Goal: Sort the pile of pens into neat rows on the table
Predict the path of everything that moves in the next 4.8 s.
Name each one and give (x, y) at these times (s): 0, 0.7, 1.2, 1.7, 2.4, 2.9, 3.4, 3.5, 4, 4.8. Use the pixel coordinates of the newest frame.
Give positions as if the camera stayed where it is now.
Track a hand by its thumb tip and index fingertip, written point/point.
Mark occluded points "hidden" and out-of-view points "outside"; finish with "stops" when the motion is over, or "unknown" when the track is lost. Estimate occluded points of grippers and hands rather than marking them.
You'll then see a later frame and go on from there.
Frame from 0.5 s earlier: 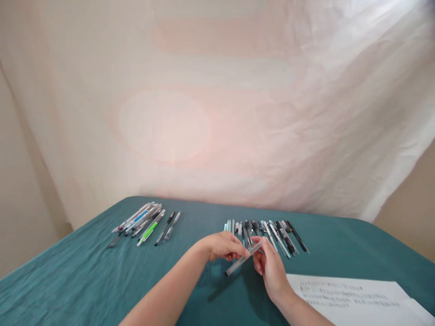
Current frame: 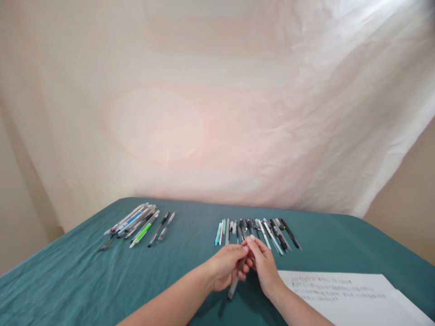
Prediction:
translucent gray pen (barrel): (240, 269) (227, 279) (226, 280) (225, 280) (227, 280) (226, 279) (226, 280) (226, 279) (227, 274) (208, 225)
clear pen cap: (251, 240) hidden hidden hidden hidden hidden hidden hidden (240, 247) (216, 224)
left hand: (250, 246)/(252, 257) (240, 248)/(242, 259) (240, 247)/(240, 258) (240, 247)/(243, 257) (239, 247)/(241, 261) (240, 248)/(241, 260) (240, 246)/(243, 257) (240, 246)/(243, 258) (239, 245)/(240, 255) (219, 223)/(215, 229)
right hand: (249, 239)/(244, 248) (241, 243)/(235, 251) (240, 242)/(235, 253) (241, 245)/(241, 262) (241, 244)/(234, 249) (241, 245)/(237, 256) (242, 244)/(238, 253) (242, 243)/(238, 253) (245, 239)/(238, 243) (243, 242)/(236, 244)

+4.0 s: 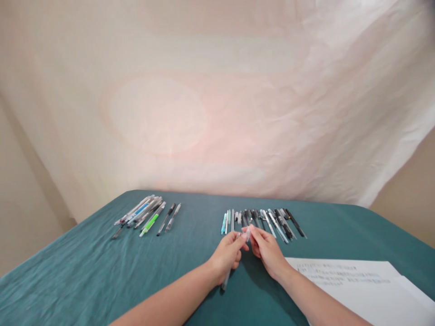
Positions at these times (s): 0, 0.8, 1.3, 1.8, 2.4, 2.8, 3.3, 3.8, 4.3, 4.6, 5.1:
translucent gray pen (barrel): (235, 260) (213, 215) (212, 215) (213, 219) (213, 225) (232, 226) (236, 218) (236, 218) (233, 218) stops
clear pen cap: (247, 235) (221, 214) stops
left hand: (246, 233)/(247, 242) (224, 213)/(221, 218) (224, 219)/(219, 220) (226, 237)/(223, 225) (229, 211)/(228, 212) (229, 209)/(235, 210) (227, 208)/(230, 207) (227, 209)/(228, 212) (223, 207)/(222, 214) stops
right hand: (252, 227)/(244, 231) (250, 230)/(242, 232) (250, 229)/(242, 235) (250, 230)/(241, 236) (248, 231)/(241, 237) (239, 242)/(236, 252) (255, 226)/(249, 240) (252, 227)/(249, 240) (252, 229)/(245, 239) (247, 231)/(245, 241) (247, 232)/(244, 242)

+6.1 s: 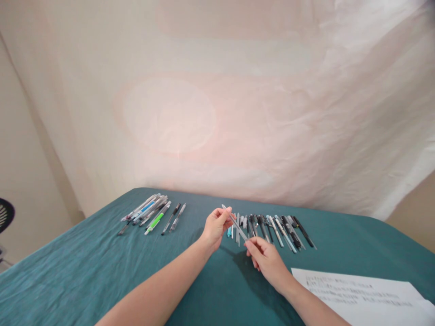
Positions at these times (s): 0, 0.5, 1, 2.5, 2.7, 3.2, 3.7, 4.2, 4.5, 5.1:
translucent gray pen (barrel): (236, 225) (236, 224) (235, 224) (215, 219) (219, 229) stops
thin black ink refill: hidden hidden hidden (236, 226) (236, 225) (236, 225) (240, 221) (220, 219) (219, 225) (220, 224)
left hand: (229, 210)/(228, 217) (230, 210)/(228, 217) (229, 210)/(228, 217) (214, 205)/(216, 209) (224, 215)/(222, 214) (227, 221)/(224, 215) (236, 215)/(238, 216) (224, 212)/(225, 217) (221, 218)/(221, 219) (251, 254)/(256, 245)
right hand: (249, 241)/(247, 249) (248, 242)/(246, 248) (249, 241)/(244, 248) (249, 243)/(249, 251) (250, 243)/(248, 250) (250, 242)/(249, 250) (251, 240)/(250, 247) (250, 241)/(247, 247) (249, 242)/(248, 247) (252, 239)/(256, 244)

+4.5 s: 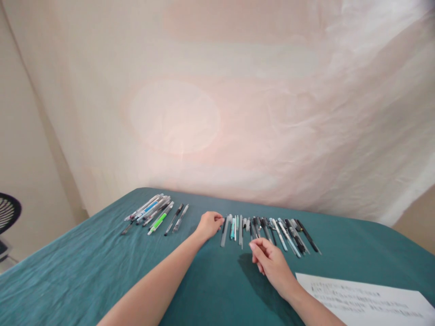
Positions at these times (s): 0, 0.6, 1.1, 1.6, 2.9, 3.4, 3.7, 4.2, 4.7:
translucent gray pen: hidden hidden hidden hidden hidden hidden hidden (200, 201) (249, 248)
left hand: (224, 220)/(225, 221) (256, 257)/(261, 248) (242, 232)/(242, 231) (231, 222)/(229, 223) (168, 207)/(167, 208) unknown
right hand: (254, 245)/(252, 250) (256, 242)/(260, 247) (260, 240)/(257, 248) (262, 239)/(255, 247) (262, 239)/(255, 249) (262, 240)/(254, 249) (261, 241)/(254, 249) (261, 239)/(254, 249) (266, 237)/(256, 239)

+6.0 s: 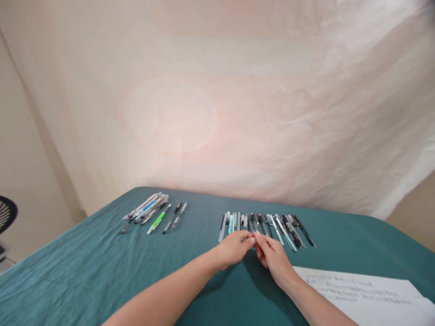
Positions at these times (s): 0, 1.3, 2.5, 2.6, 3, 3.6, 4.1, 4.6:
translucent gray pen: (241, 245) (244, 255) (234, 247) (228, 239) (225, 232) (221, 222) (243, 226) (246, 222)
left hand: (256, 239)/(257, 248) (257, 239)/(257, 251) (255, 237)/(253, 233) (246, 227)/(246, 221) (221, 212)/(221, 211) (229, 203)/(233, 206) (237, 210)/(240, 206) (233, 210)/(236, 208)
right hand: (258, 235)/(257, 251) (259, 235)/(261, 248) (260, 233)/(256, 244) (261, 232)/(254, 240) (261, 233)/(254, 239) (260, 233)/(252, 240) (252, 240)/(243, 249) (263, 231)/(258, 246)

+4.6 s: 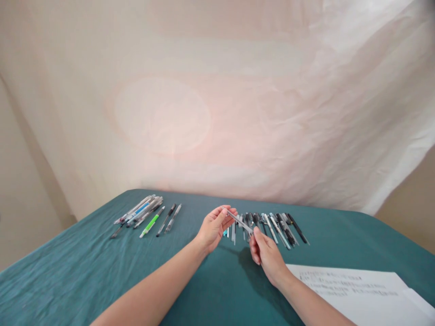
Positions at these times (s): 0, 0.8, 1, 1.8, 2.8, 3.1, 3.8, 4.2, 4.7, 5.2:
translucent gray pen: (239, 222) (237, 222) (237, 222) (236, 225) (233, 225) stops
left hand: (226, 211)/(230, 208) (225, 211)/(226, 215) (225, 211)/(226, 215) (224, 210)/(225, 215) (221, 209)/(221, 215) stops
right hand: (257, 230)/(252, 246) (255, 232)/(248, 243) (254, 232)/(249, 244) (252, 236)/(246, 246) (250, 234)/(244, 244) (248, 236)/(243, 243) (247, 237)/(243, 243) (247, 236)/(242, 243) (247, 237)/(242, 244) (244, 240)/(241, 244)

